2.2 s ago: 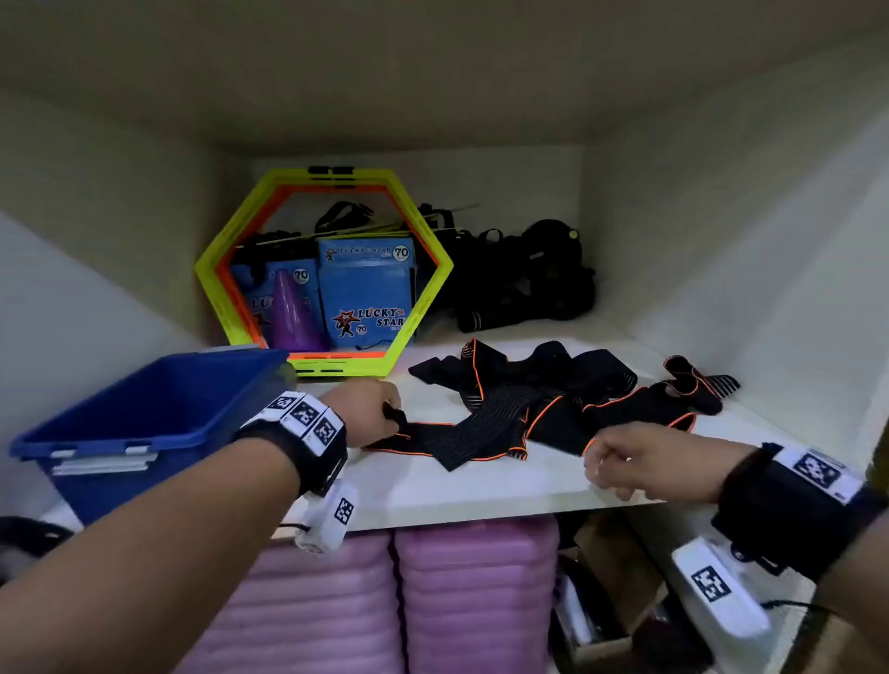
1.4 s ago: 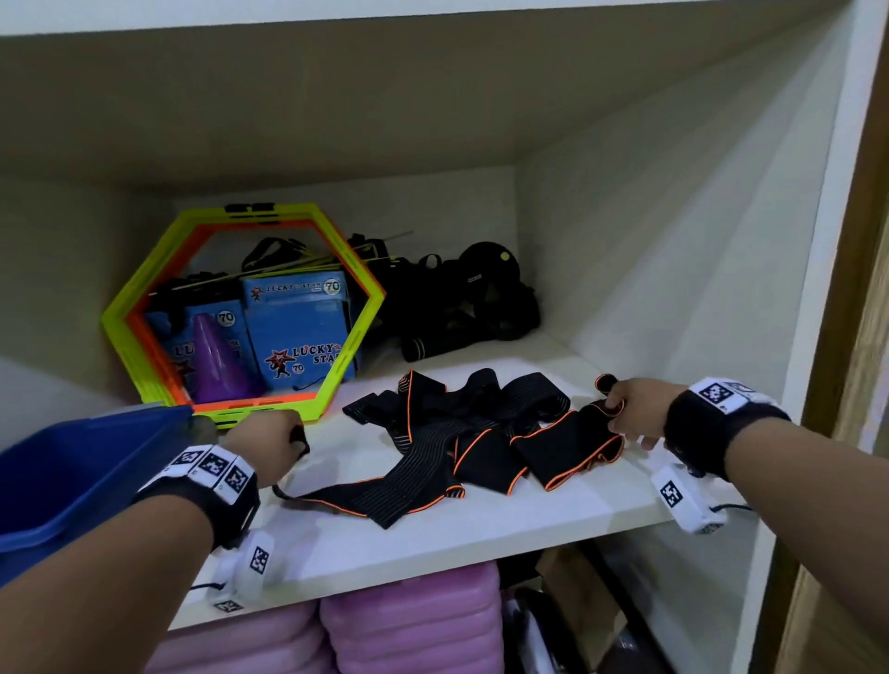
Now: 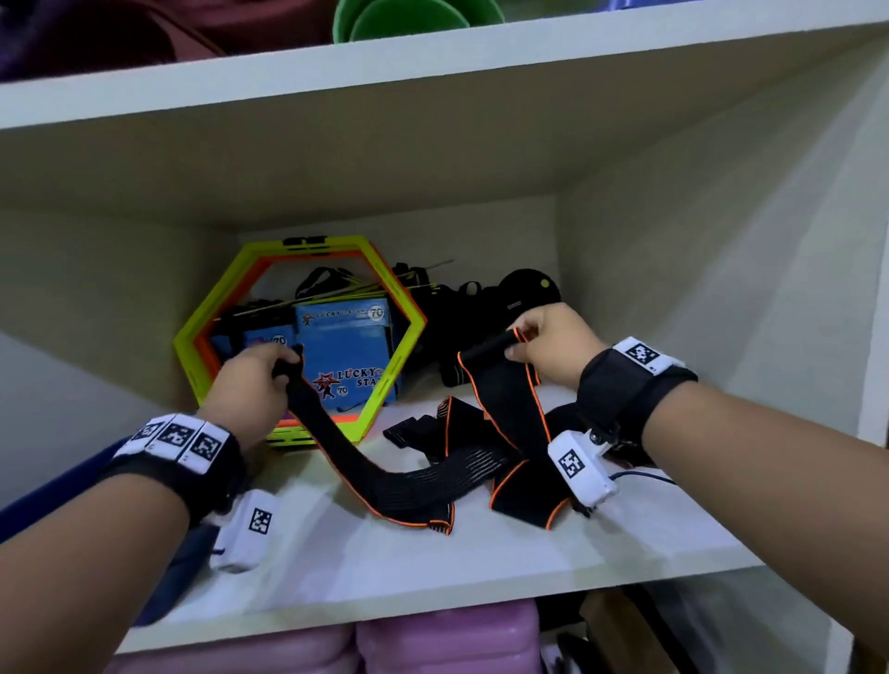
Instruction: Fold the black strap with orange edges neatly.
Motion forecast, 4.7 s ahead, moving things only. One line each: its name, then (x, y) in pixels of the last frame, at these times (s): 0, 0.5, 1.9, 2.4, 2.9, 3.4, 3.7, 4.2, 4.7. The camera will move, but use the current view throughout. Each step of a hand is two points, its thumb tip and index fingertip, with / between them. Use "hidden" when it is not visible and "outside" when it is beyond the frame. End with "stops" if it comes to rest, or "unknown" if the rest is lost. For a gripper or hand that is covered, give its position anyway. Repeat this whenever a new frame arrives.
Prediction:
black strap with orange edges: (382, 489) (410, 417) (306, 481) (314, 499) (306, 540) (312, 516) (308, 525) (290, 548) (269, 559)
left hand: (276, 379)/(293, 361) (284, 332)/(293, 323) (290, 414)/(292, 401) (292, 411)/(305, 420) (277, 432)/(278, 389) (259, 387)/(260, 365) (280, 386)/(252, 366) (287, 391)/(262, 372) (270, 394)/(285, 367)
right hand: (511, 353)/(512, 350) (419, 346)/(422, 336) (332, 402)/(324, 391) (321, 400)/(318, 391) (324, 403)/(339, 390) (303, 384)/(303, 380) (303, 379)/(317, 380) (284, 412)/(282, 369) (293, 423)/(267, 375)

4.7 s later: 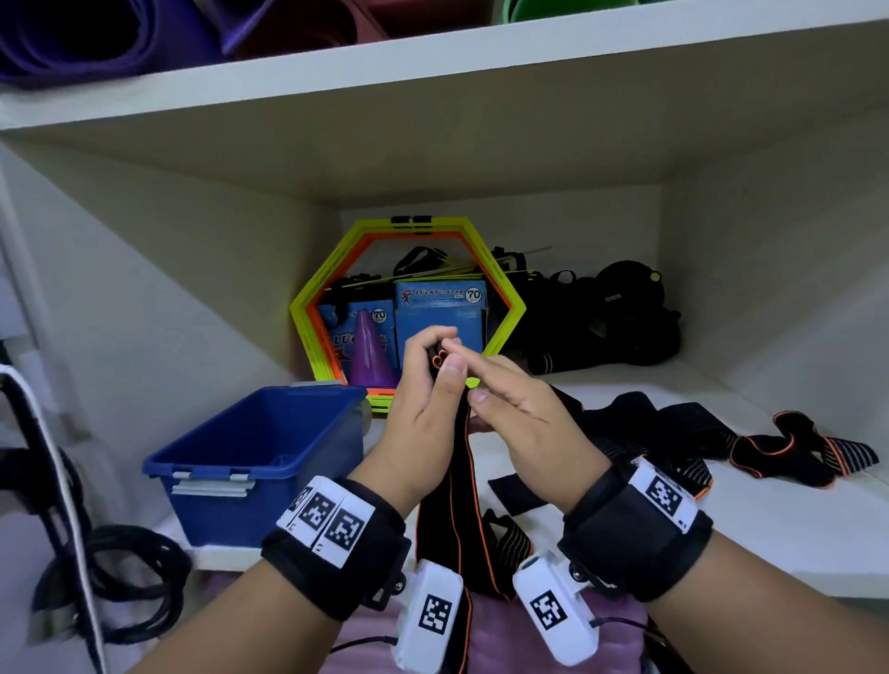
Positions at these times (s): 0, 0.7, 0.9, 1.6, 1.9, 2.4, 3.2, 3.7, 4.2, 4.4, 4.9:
black strap with orange edges: (451, 507) (484, 483) (482, 479) (443, 389) (427, 368) (433, 470) (442, 501) (442, 511) (453, 477) stops
left hand: (456, 356)/(458, 333) (447, 353)/(447, 355) (455, 369)/(446, 335) (430, 301)/(428, 278) (424, 322)/(400, 282) (419, 530)/(422, 519) (407, 582)/(425, 566) (403, 588)/(420, 570) (414, 549)/(435, 534) (426, 558)/(442, 534) (449, 590)/(443, 522)
right hand: (472, 386)/(448, 339) (476, 382)/(491, 368) (480, 373)/(488, 349) (453, 300)/(467, 282) (450, 337)/(478, 310) (511, 501)/(482, 497) (480, 450)/(492, 454) (457, 442)/(472, 443) (472, 407)/(462, 396) (484, 406)/(481, 400) (474, 443)/(481, 443)

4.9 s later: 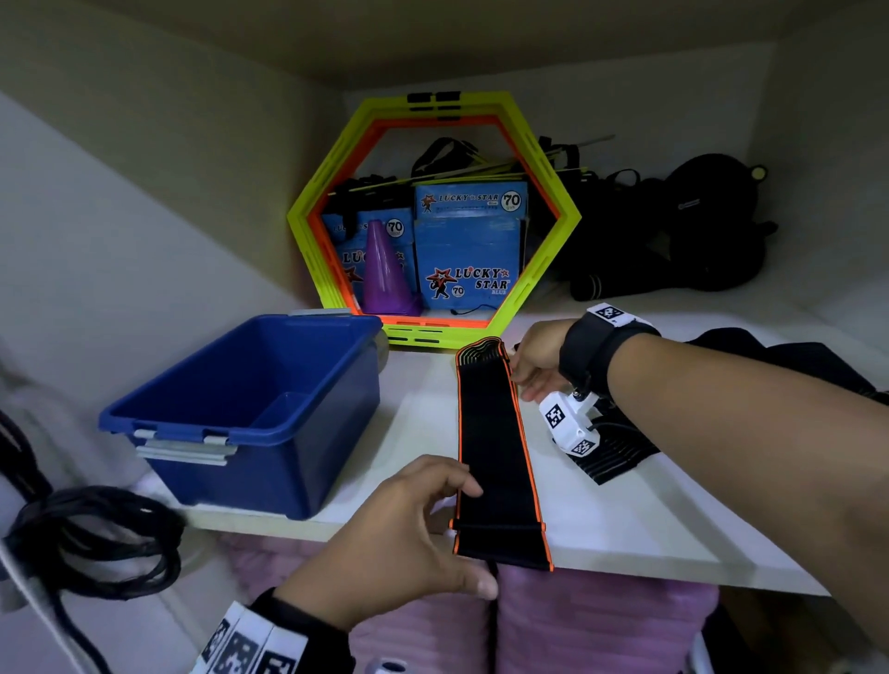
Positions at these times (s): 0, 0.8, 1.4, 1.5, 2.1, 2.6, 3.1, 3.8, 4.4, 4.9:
black strap with orange edges: (495, 452) (502, 443) (509, 447) (511, 449) (530, 449) (531, 458) (529, 444) stops
left hand: (493, 592)/(482, 499) (468, 346)/(476, 381) (473, 410)/(477, 419) (492, 432)/(489, 430) (529, 485)/(521, 456) (498, 576)/(518, 528) (522, 540)/(523, 513) (511, 499)/(490, 492) (510, 496)/(518, 476) (507, 521)/(511, 470)
right hand: (513, 386)/(519, 385) (540, 382)/(516, 381) (586, 420)/(583, 407) (601, 454)/(605, 429) (636, 454)/(645, 428) (583, 602)/(556, 518) (580, 545)/(561, 521) (566, 496)/(596, 521) (564, 499)/(554, 474) (551, 523)/(552, 468)

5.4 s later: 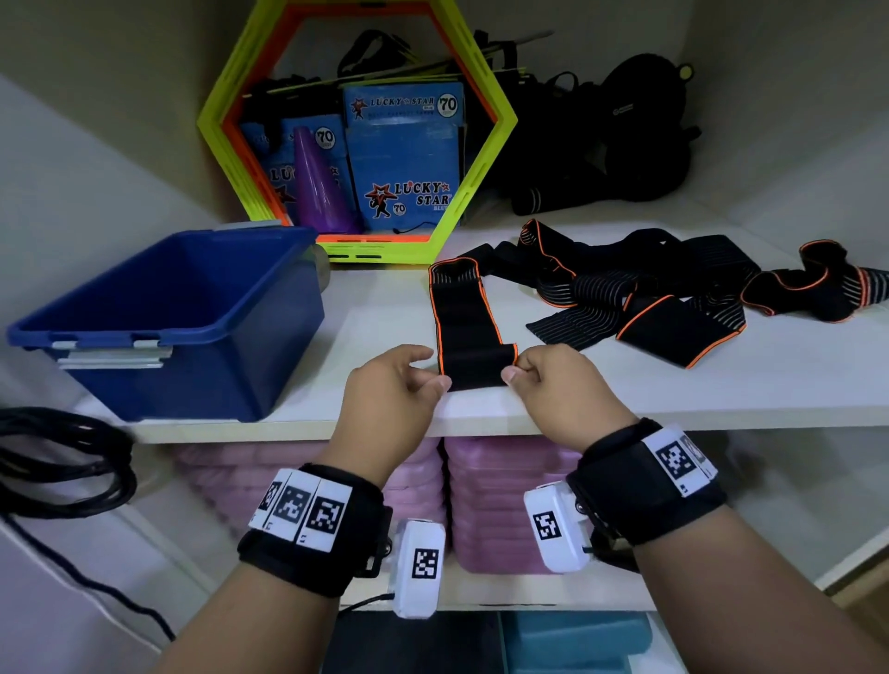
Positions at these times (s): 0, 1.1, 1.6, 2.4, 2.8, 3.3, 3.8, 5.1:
black strap with orange edges: (467, 327) (480, 343) (475, 341) (481, 352) (481, 351) (484, 348) (496, 367) (496, 357)
left hand: (442, 375)/(433, 350) (447, 363)/(457, 367) (468, 403)/(460, 370) (464, 372)/(438, 370) (460, 376)/(461, 354) (447, 413)/(452, 358) (468, 353)/(449, 360) (464, 372)/(465, 354)
right hand: (508, 369)/(534, 396) (514, 374)/(506, 366) (509, 396)/(506, 383) (511, 366)/(520, 352) (492, 397)/(506, 360) (512, 381)/(512, 361) (530, 352)/(540, 368) (529, 376)/(529, 359)

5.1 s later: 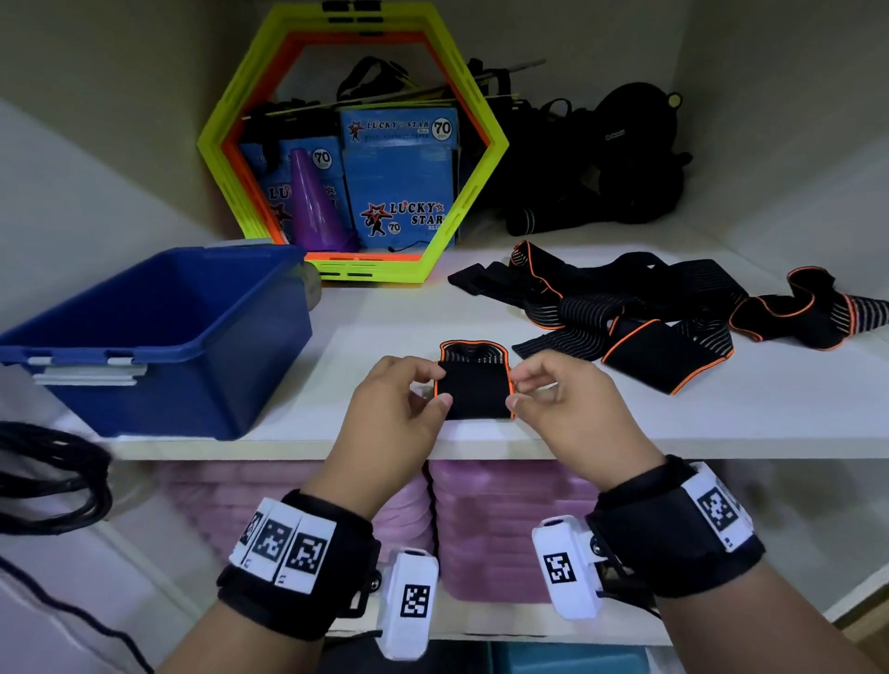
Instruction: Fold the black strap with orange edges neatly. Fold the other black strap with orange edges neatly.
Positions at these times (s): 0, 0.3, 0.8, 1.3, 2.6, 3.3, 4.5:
black strap with orange edges: (474, 381) (425, 374) (335, 376) (424, 352) stops
black strap with orange edges: (663, 354) (663, 354) (663, 354) (663, 354) (665, 328) (721, 219) (592, 265)
left hand: (444, 395)/(445, 376) (408, 396)/(406, 374) (327, 411)/(314, 378) (536, 315)/(525, 300) (544, 183)/(565, 182) (609, 26)/(567, 67) outside
right hand: (510, 399)/(509, 382) (459, 397)/(459, 377) (374, 403)/(369, 376) (607, 335)/(610, 329) (721, 272)/(731, 272) (705, 117)/(704, 75) (636, 41)/(659, 11)

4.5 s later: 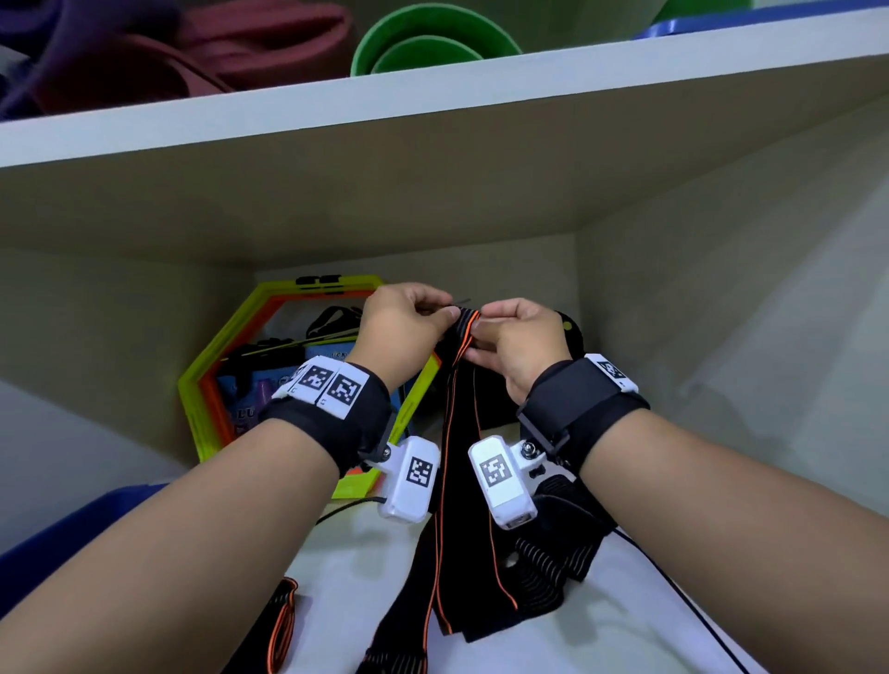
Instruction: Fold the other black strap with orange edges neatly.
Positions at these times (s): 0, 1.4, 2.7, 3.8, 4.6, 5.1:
black strap with orange edges: (465, 500) (535, 467) (631, 447) (508, 462) (423, 512) (447, 574)
black strap with grey stripes: (542, 563) (489, 531) (537, 589) (597, 533) stops
left hand: (453, 307)/(450, 300) (507, 488)/(499, 459) (564, 552)/(547, 509) (484, 377)/(461, 362) (403, 444)/(408, 412) (434, 524)/(429, 501)
right hand: (474, 330)/(481, 316) (526, 353)/(521, 321) (604, 368)/(598, 337) (493, 393)/(518, 340) (465, 586)/(441, 550) (474, 616)/(481, 602)

